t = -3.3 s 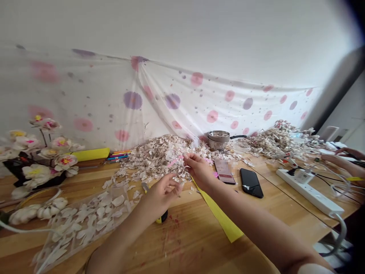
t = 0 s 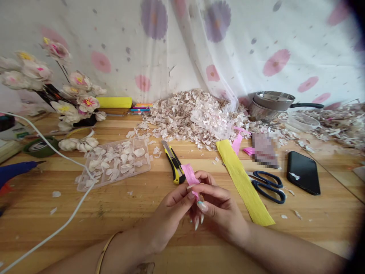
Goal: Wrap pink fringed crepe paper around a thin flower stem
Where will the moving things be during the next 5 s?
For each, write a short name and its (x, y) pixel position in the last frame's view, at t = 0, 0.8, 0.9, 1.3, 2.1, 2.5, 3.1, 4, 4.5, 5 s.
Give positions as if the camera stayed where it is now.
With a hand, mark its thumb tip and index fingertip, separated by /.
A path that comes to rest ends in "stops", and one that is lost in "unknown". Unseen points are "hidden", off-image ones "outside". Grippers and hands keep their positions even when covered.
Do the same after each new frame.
pink fringed crepe paper strip: (191, 180) (193, 180) (193, 180) (195, 178) (197, 178) (198, 176) (194, 176) (188, 184) (189, 180) (193, 181)
left hand: (199, 192)/(204, 199) (200, 191)/(204, 201) (200, 191)/(204, 202) (199, 192)/(203, 203) (199, 193)/(205, 199) (200, 195)/(205, 199) (201, 194)/(204, 201) (199, 195)/(198, 205) (195, 194)/(196, 200) (196, 196)/(199, 200)
right hand: (200, 206)/(190, 192) (203, 192)/(190, 199) (203, 191)/(190, 199) (203, 190)/(190, 203) (202, 202)/(195, 197) (201, 198)/(192, 194) (201, 190)/(194, 192) (205, 186)/(191, 182) (205, 185)/(203, 184) (201, 192)/(200, 199)

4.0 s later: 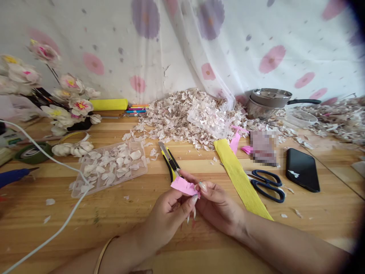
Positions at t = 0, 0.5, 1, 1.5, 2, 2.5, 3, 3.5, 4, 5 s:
pink fringed crepe paper strip: (185, 186) (185, 183) (190, 183) (190, 183) (191, 183) (193, 185) (191, 183) (191, 182) (194, 185) (194, 183)
left hand: (196, 198)/(195, 208) (191, 197)/(194, 203) (194, 199)/(197, 203) (195, 200)/(197, 206) (194, 199)/(198, 202) (196, 202)/(199, 206) (196, 200)/(200, 204) (196, 200)/(201, 202) (197, 203)/(201, 205) (197, 202)/(200, 206)
right hand: (201, 189)/(187, 185) (202, 188)/(200, 187) (198, 194)/(198, 202) (197, 192)/(200, 203) (196, 195)/(197, 204) (196, 194)/(204, 208) (197, 193)/(201, 203) (198, 196)/(199, 201) (198, 195)/(204, 207) (199, 198)/(203, 205)

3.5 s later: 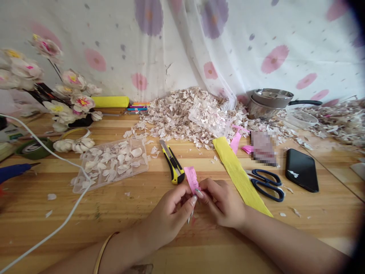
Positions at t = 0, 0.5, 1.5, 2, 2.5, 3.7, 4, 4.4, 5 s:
pink fringed crepe paper strip: (192, 180) (195, 182) (195, 181) (202, 190) (201, 205) (196, 212) (198, 207) (198, 210) (200, 207)
left hand: (197, 197)/(202, 199) (198, 200)/(202, 202) (198, 199)/(201, 203) (205, 207)/(203, 216) (197, 197)/(199, 197) (194, 190)/(194, 203) (195, 190)/(197, 198) stops
right hand: (199, 193)/(200, 198) (199, 192)/(204, 204) (200, 195)/(203, 202) (205, 179)/(198, 173) (198, 194)/(192, 183) (195, 201)/(189, 182) (197, 202)/(189, 184) (194, 198)/(189, 184) (200, 196)/(193, 182)

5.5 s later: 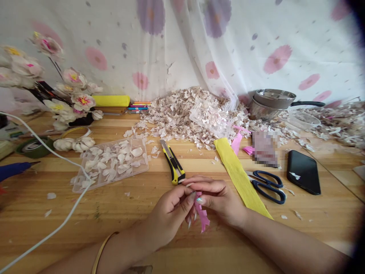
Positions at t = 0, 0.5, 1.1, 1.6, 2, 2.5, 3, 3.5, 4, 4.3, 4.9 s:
left hand: (196, 195)/(197, 204) (198, 197)/(198, 205) (198, 196)/(200, 205) (198, 194)/(202, 204) (196, 196)/(198, 208) (195, 198)/(196, 211) stops
right hand: (197, 201)/(192, 187) (197, 197)/(190, 187) (197, 195)/(189, 188) (200, 193)/(192, 196) (200, 191)/(195, 192) (201, 198)/(197, 198) (201, 194)/(203, 201) (203, 191)/(204, 201) (202, 193)/(200, 196) (201, 190)/(205, 202) (200, 192)/(203, 201)

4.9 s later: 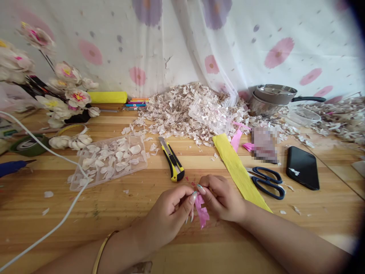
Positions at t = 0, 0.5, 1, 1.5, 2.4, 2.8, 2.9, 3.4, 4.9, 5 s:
left hand: (196, 196)/(196, 208) (196, 195)/(197, 206) (198, 197)/(198, 209) (197, 196)/(197, 209) (197, 197)/(197, 211) (197, 196)/(198, 208) (197, 196)/(199, 207) (191, 191)/(193, 200) stops
right hand: (200, 189)/(202, 198) (200, 191)/(200, 194) (198, 188)/(208, 202) (197, 190)/(202, 199) (197, 188)/(205, 201) (197, 187)/(200, 195) (196, 187)/(201, 196) (195, 201)/(195, 193) (196, 198)/(193, 195) (196, 198)/(193, 195)

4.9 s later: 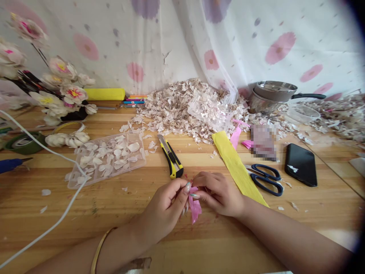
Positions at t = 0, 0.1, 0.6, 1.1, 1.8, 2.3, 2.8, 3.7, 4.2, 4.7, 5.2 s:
left hand: (190, 188)/(191, 198) (190, 188)/(191, 198) (190, 187)/(191, 199) (191, 188)/(192, 198) (191, 190)/(194, 195) (193, 191)/(195, 200) (192, 191)/(195, 198) (191, 189)/(194, 195) (196, 187)/(195, 196) stops
right hand: (195, 195)/(192, 192) (195, 195)/(192, 192) (196, 193)/(194, 195) (197, 191)/(195, 197) (197, 191)/(194, 193) (197, 187)/(204, 199) (200, 191)/(196, 193) (193, 177)/(199, 193) (197, 191)/(191, 184) (196, 186)/(187, 186) (195, 189)/(187, 185)

